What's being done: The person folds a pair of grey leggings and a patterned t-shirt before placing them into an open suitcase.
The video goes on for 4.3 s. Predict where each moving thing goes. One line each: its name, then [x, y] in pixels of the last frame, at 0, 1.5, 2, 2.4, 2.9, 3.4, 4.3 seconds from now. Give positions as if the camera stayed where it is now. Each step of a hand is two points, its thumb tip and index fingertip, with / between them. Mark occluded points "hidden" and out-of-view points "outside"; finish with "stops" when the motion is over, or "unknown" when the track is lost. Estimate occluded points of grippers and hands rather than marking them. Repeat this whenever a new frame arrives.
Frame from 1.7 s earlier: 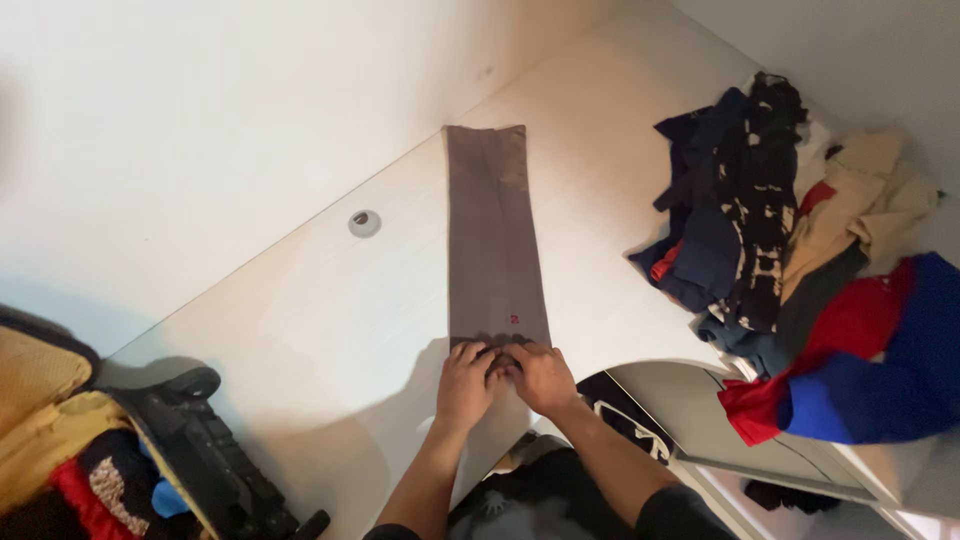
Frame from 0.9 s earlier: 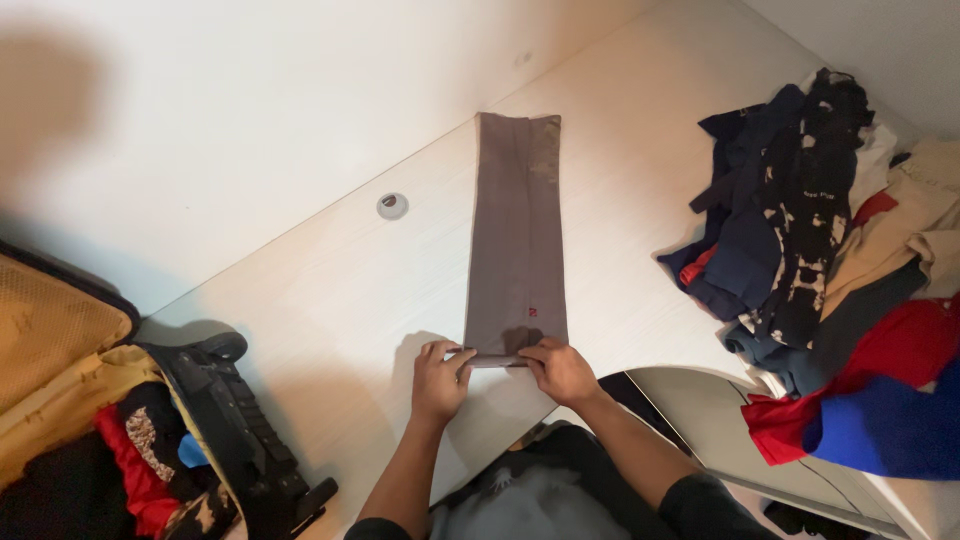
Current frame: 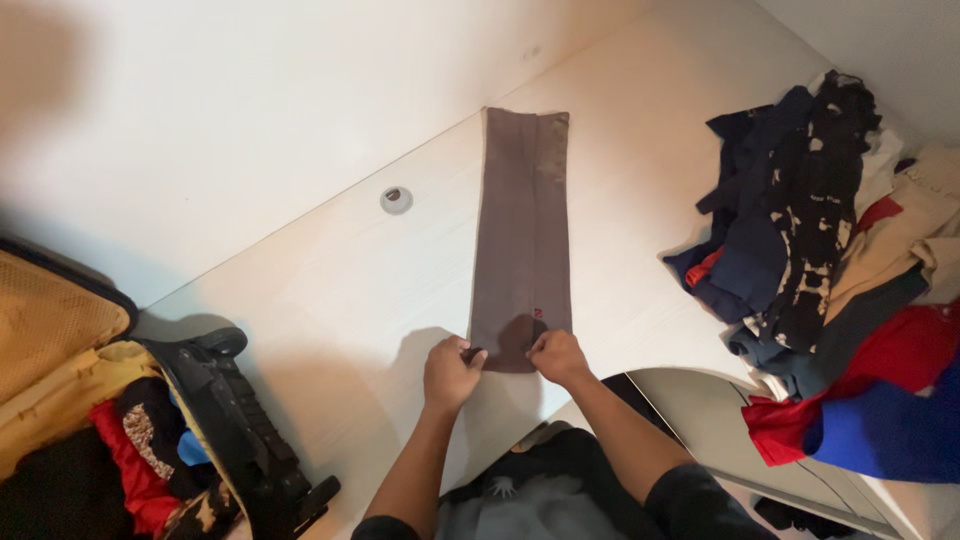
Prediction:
left hand: [481, 355]/[466, 349] [540, 399]/[538, 356] [531, 379]/[530, 365] [533, 373]/[528, 360] [534, 380]/[523, 358] [516, 385]/[497, 354] [491, 384]/[490, 354]
right hand: [526, 352]/[535, 356] [540, 240]/[544, 242] [518, 141]/[520, 146] [517, 138]/[520, 145] [518, 124]/[521, 129] [523, 200]/[532, 173] [534, 380]/[531, 347]

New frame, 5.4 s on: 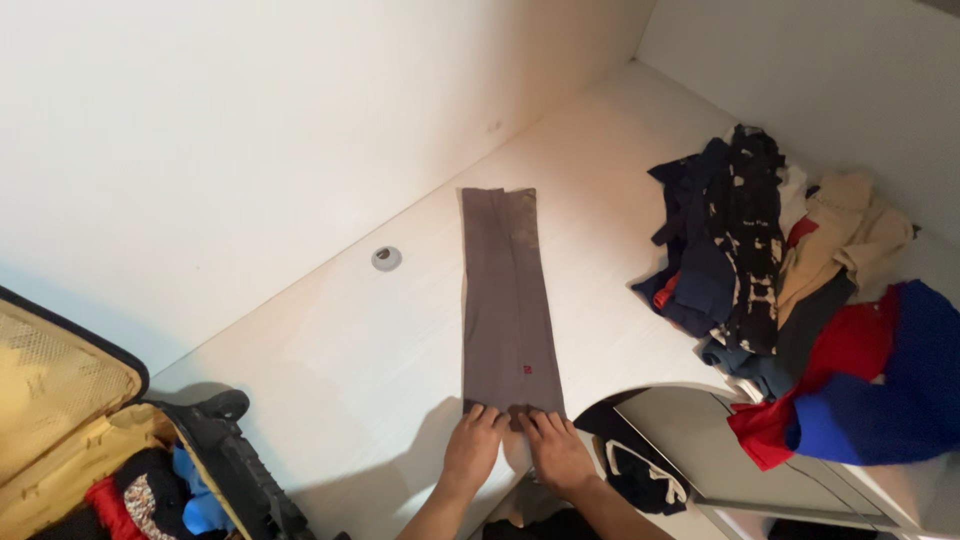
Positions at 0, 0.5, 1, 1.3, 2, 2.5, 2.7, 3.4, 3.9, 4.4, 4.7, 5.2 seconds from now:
left hand: [496, 433]/[505, 416] [501, 453]/[504, 429] [483, 429]/[490, 416] [476, 427]/[489, 416] [473, 429]/[482, 417] [472, 392]/[474, 387] [473, 366]/[473, 364] [471, 332]/[475, 327] [467, 379]/[450, 375] [460, 404]/[458, 397] [465, 379]/[447, 373] [464, 366]/[453, 367]
right hand: [540, 452]/[525, 414] [534, 436]/[529, 424] [542, 436]/[528, 414] [542, 451]/[526, 423] [552, 428]/[540, 416] [549, 394]/[544, 389] [548, 368]/[542, 363] [535, 338]/[531, 332] [544, 381]/[556, 385] [556, 397]/[560, 403] [550, 379]/[558, 378] [544, 367]/[548, 369]

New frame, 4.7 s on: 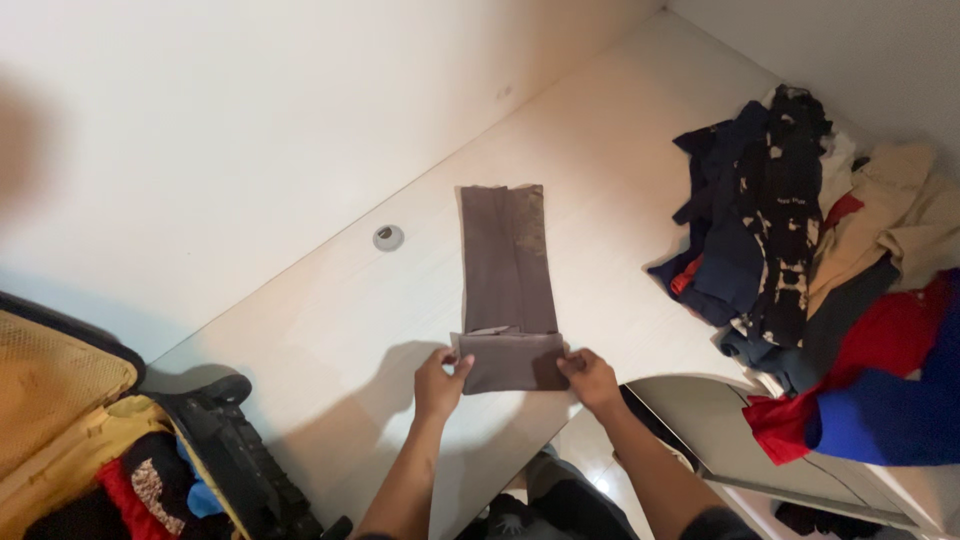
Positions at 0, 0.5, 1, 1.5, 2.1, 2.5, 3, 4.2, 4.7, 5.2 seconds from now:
left hand: [471, 361]/[453, 354] [471, 347]/[460, 347] [469, 344]/[460, 353] [457, 337]/[470, 337] [471, 342]/[460, 325] [456, 345]/[445, 331] [485, 332]/[482, 318] [507, 334]/[512, 331] [510, 329]/[513, 331] [500, 390]/[486, 351]
right hand: [560, 362]/[569, 360] [554, 349]/[558, 351] [558, 347]/[553, 349] [559, 342]/[553, 337] [556, 347]/[558, 347] [551, 351]/[559, 350] [547, 347]/[556, 333] [522, 349]/[521, 345] [522, 345]/[520, 340] [512, 402]/[521, 356]

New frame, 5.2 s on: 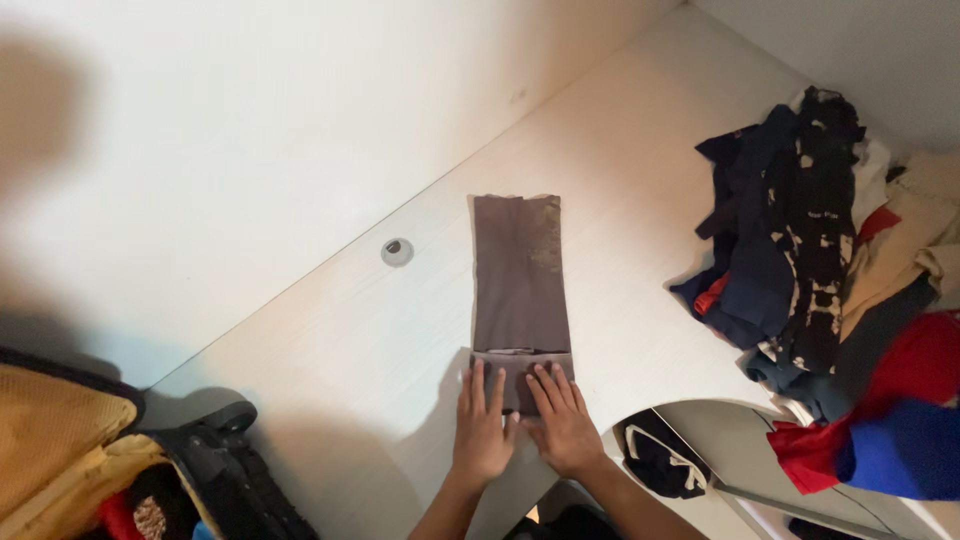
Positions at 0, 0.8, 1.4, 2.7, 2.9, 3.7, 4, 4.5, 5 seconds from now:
grey folded garment with printed patch: [519, 306] [509, 330] [506, 342] [510, 325] stops
left hand: [512, 411]/[497, 369] [486, 444]/[498, 413] [493, 446]/[495, 430] [480, 391]/[466, 368] [486, 403]/[467, 377] [488, 422]/[498, 392] [492, 409]/[491, 394] [504, 410]/[500, 392] [490, 412]/[490, 389]
right hand: [524, 423]/[534, 375] [551, 444]/[526, 407] [560, 445]/[530, 418] [566, 378]/[571, 360] [568, 382]/[573, 364] [563, 393]/[544, 377] [567, 384]/[548, 372] [565, 411]/[537, 362] [575, 388]/[557, 367]

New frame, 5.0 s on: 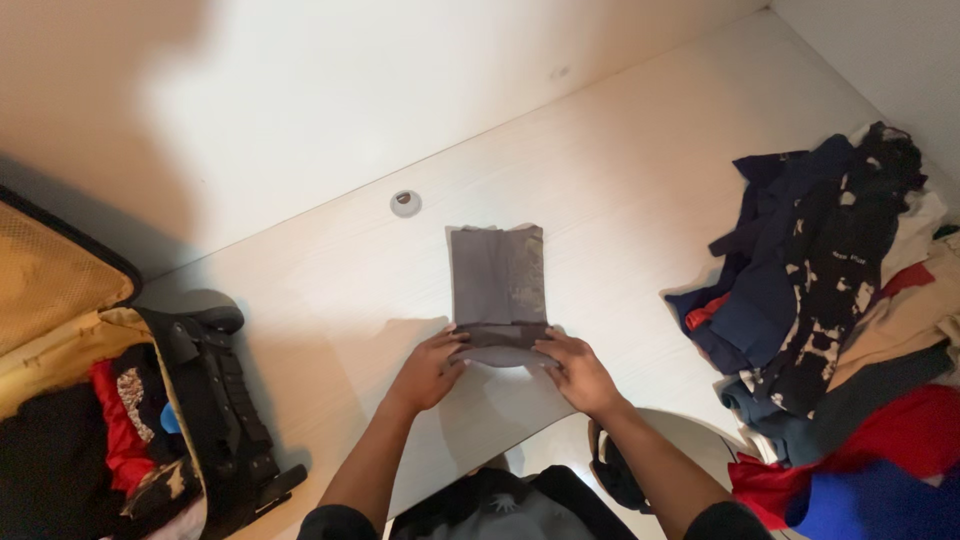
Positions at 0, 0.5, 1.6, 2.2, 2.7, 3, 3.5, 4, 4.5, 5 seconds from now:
left hand: [463, 367]/[469, 347] [464, 331]/[460, 344] [470, 317]/[454, 306] [507, 322]/[497, 289] [507, 326]/[498, 293] [455, 318]/[433, 298] [454, 312]/[453, 315] [456, 314]/[446, 306] [468, 354]/[473, 317] [470, 320]/[466, 309]
right hand: [550, 367]/[538, 343] [540, 344]/[542, 329] [540, 321]/[553, 315] [511, 328]/[521, 290] [511, 331]/[522, 293] [544, 317]/[566, 289] [552, 312]/[555, 312] [550, 314]/[556, 309] [539, 357]/[534, 315] [547, 318]/[544, 304]

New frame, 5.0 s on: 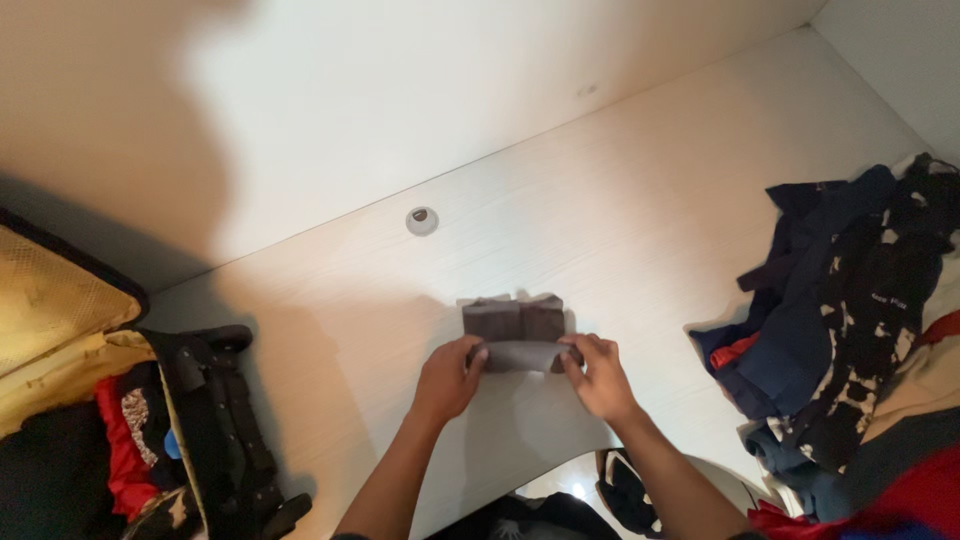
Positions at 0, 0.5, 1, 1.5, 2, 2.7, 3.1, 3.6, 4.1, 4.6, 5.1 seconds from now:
grey folded garment with printed patch: [518, 341] [516, 329] [519, 320] [518, 319] [517, 319] [512, 331] [510, 340] [515, 353] [520, 355] stops
left hand: [484, 355]/[480, 342] [482, 318]/[464, 300] [524, 322]/[513, 291] [522, 324]/[512, 291] [523, 326]/[507, 290] [522, 371]/[484, 333] [494, 357]/[522, 347] [481, 352]/[481, 332] [482, 358]/[460, 337] [473, 345]/[468, 345] [482, 342]/[467, 347]
right hand: [565, 356]/[562, 340] [552, 312]/[571, 292] [524, 333]/[526, 294] [521, 335]/[525, 295] [520, 336]/[524, 292] [540, 380]/[556, 354] [531, 365]/[531, 352] [548, 366]/[543, 343] [555, 348]/[585, 323] [563, 350]/[567, 351] [557, 348]/[579, 336]

